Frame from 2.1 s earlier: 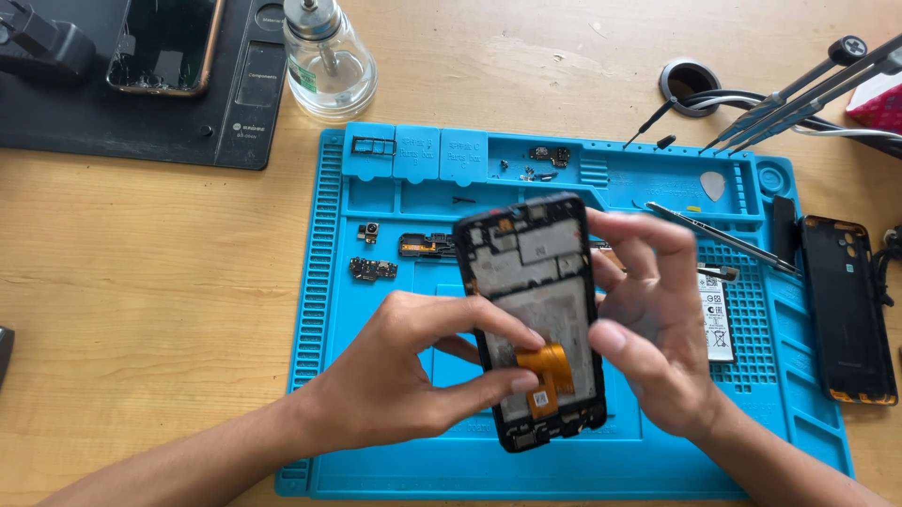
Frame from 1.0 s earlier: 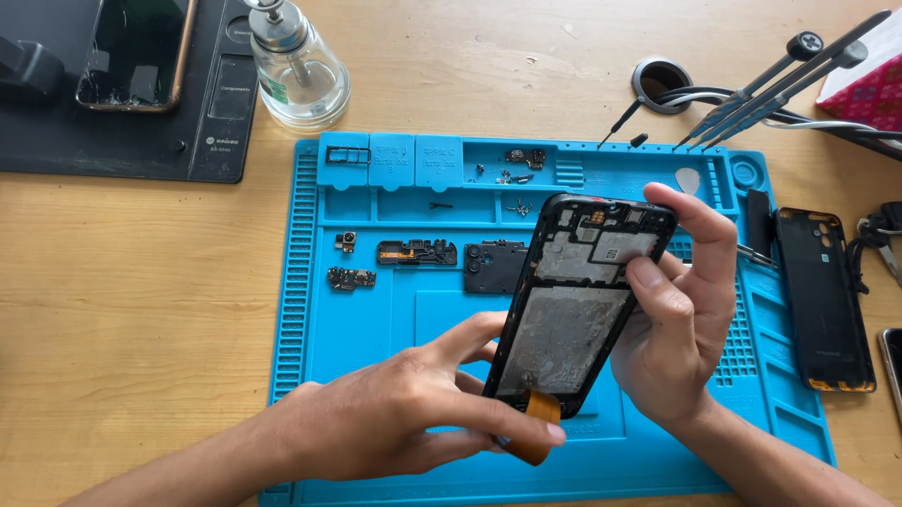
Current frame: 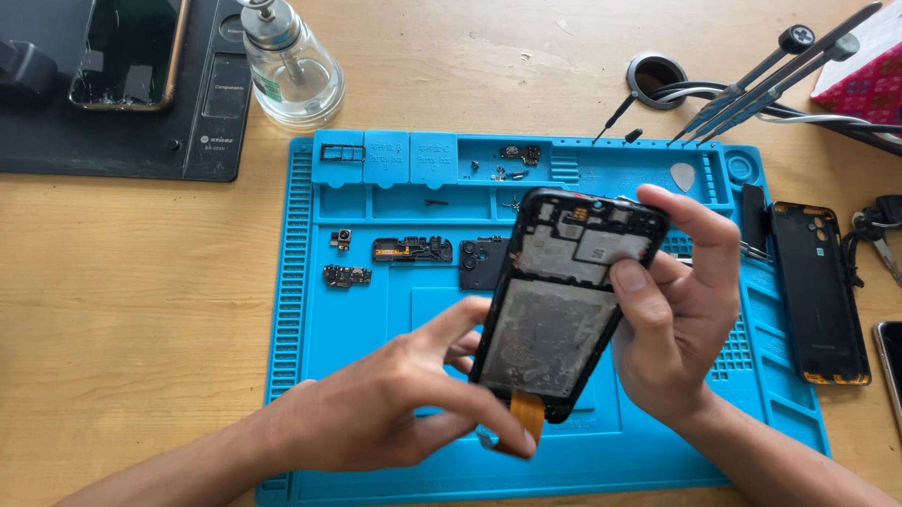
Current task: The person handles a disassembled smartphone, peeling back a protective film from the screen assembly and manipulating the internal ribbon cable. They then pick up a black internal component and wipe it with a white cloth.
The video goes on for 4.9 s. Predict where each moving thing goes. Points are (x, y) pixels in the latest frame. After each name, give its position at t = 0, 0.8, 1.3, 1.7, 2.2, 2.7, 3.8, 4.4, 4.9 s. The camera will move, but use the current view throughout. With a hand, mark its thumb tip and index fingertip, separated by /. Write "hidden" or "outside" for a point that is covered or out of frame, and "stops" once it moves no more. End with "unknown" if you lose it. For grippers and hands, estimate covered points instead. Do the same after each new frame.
disassembled phone frame with orange ribbon cable: (567, 301) (497, 280) (533, 275) (536, 282) (545, 283) (560, 281) (564, 278) (558, 283) (523, 335)
left hand: (496, 417)/(526, 451) (478, 332)/(435, 195) (490, 428)/(451, 204) (489, 437)/(459, 211) (486, 435)/(468, 222) (488, 437)/(472, 227) (490, 435)/(472, 230) (489, 442)/(471, 225) (439, 320)/(418, 179)
right hand: (633, 263)/(657, 200) (508, 342)/(508, 249) (536, 310)/(538, 232) (543, 307)/(537, 247) (548, 314)/(548, 261) (554, 324)/(559, 276) (553, 320)/(550, 286) (551, 317)/(541, 286) (533, 350)/(503, 310)

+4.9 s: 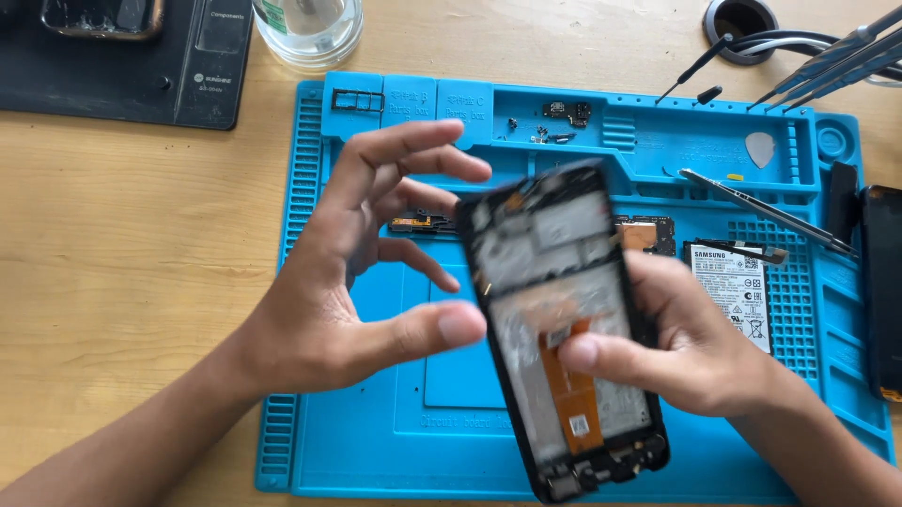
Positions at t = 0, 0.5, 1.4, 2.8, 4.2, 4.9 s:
disassembled phone frame with orange ribbon cable: (561, 331) (573, 436) (546, 284) (522, 378) (511, 366) (504, 364)
left hand: (471, 318)/(451, 136) (499, 494)/(576, 309) (492, 347)/(408, 136) (493, 440)/(548, 297) (443, 262)/(460, 227) (250, 60)/(276, 65)
right hand: (575, 351)/(538, 298) (570, 452)/(572, 425) (562, 357)/(682, 217) (665, 202)/(693, 178) unknown

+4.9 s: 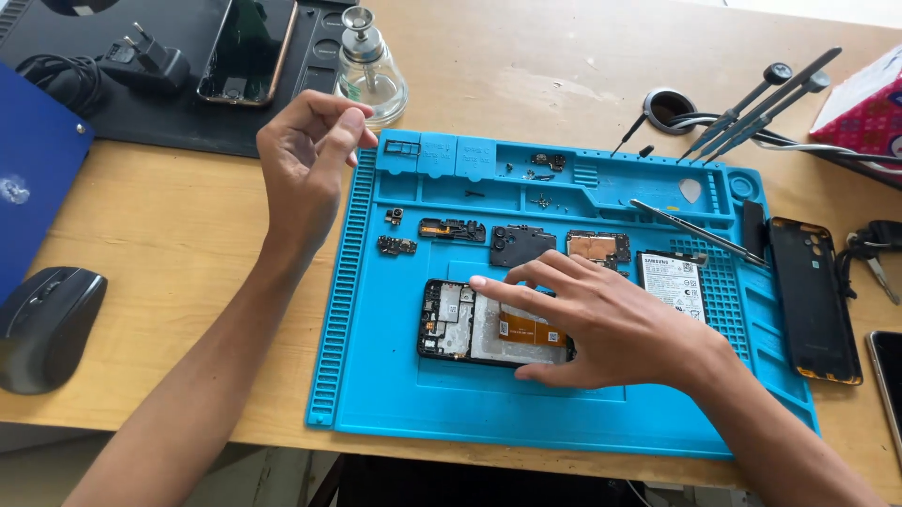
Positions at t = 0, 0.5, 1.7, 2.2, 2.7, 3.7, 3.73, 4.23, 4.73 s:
black plastic motherboard cover: (523, 246) (523, 246) (497, 266) (504, 277) (487, 233) (469, 216) (469, 218) (460, 212) (466, 222)
left hand: (358, 112)/(369, 116) (401, 145)/(406, 145) (501, 256)/(507, 234) (511, 266)/(511, 238) (481, 223)/(503, 187) (477, 252)/(495, 182) (475, 253)/(496, 182) (465, 251)/(488, 177) (471, 259)/(495, 185)
right hand: (522, 377)/(478, 277) (538, 272)/(535, 217) (545, 263)/(550, 238) (534, 263)/(531, 247) (704, 177)/(700, 166) outside outside (799, 493)/(785, 501) (798, 494)/(809, 493)

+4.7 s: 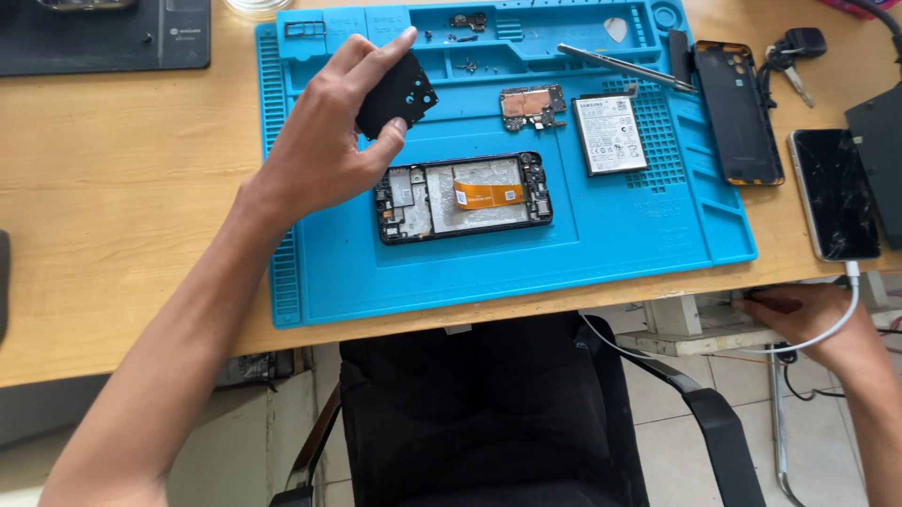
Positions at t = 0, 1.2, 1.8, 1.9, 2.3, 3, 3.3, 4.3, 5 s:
white wiping cloth: hidden (816, 270) outside (891, 62) (819, 88) (818, 93) (831, 77) (836, 84) (835, 66)
right hand: (744, 310)/(753, 308) (895, 219)/(877, 208) outside outside (841, 54)/(844, 50) (836, 69)/(840, 56) (857, 44)/(862, 44) (889, 27)/outside unknown

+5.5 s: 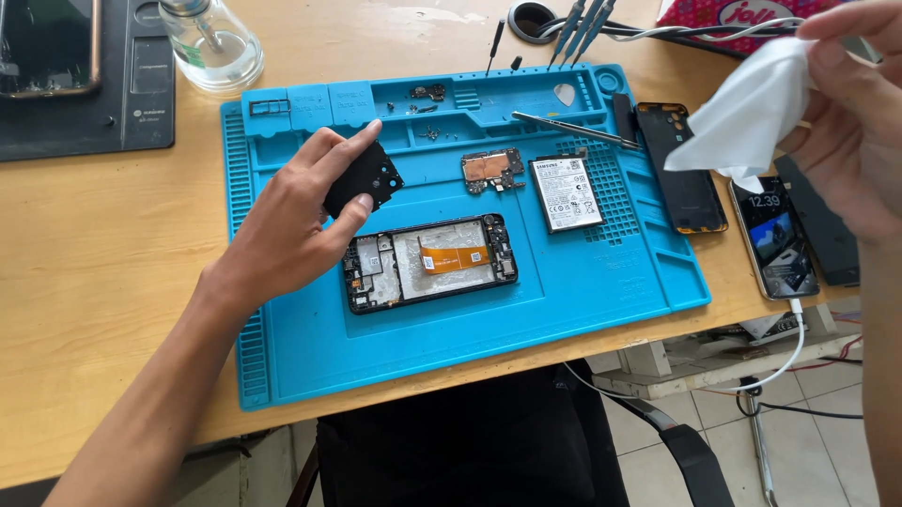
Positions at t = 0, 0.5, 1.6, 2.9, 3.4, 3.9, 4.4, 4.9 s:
black plastic motherboard cover: (362, 180) (363, 181) (379, 213) (381, 209) (380, 207) (359, 183) (382, 141) (413, 168)
white wiping cloth: (747, 113) (740, 57) outside outside outside (383, 14) (491, 40) (423, 173)
left hand: (371, 201)/(379, 121) (367, 195)/(382, 123) (361, 207)/(404, 175) (360, 204)/(403, 170) (359, 202)/(402, 168) (354, 183)/(375, 147) (369, 152)/(364, 118) (408, 210)/(407, 130)
right hand: (820, 48)/(806, 31) (828, 52)/(818, 28) outside outside unknown

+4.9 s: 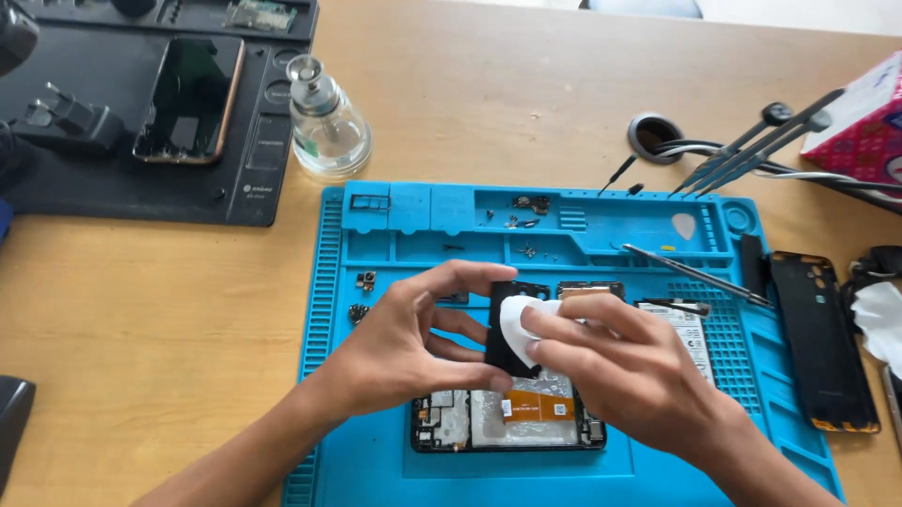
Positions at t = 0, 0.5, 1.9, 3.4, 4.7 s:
white wiping cloth: (524, 325) (515, 341) (592, 278) (565, 366) (534, 346)
left hand: (506, 385)/(516, 276) (510, 389)/(516, 287) (517, 392)/(517, 284) (519, 395)/(501, 281) (505, 366)/(536, 313)
right hand: (555, 368)/(540, 349) (559, 378)/(547, 370) (629, 292)/(627, 291) (591, 343)/(590, 316) (537, 383)/(536, 355)

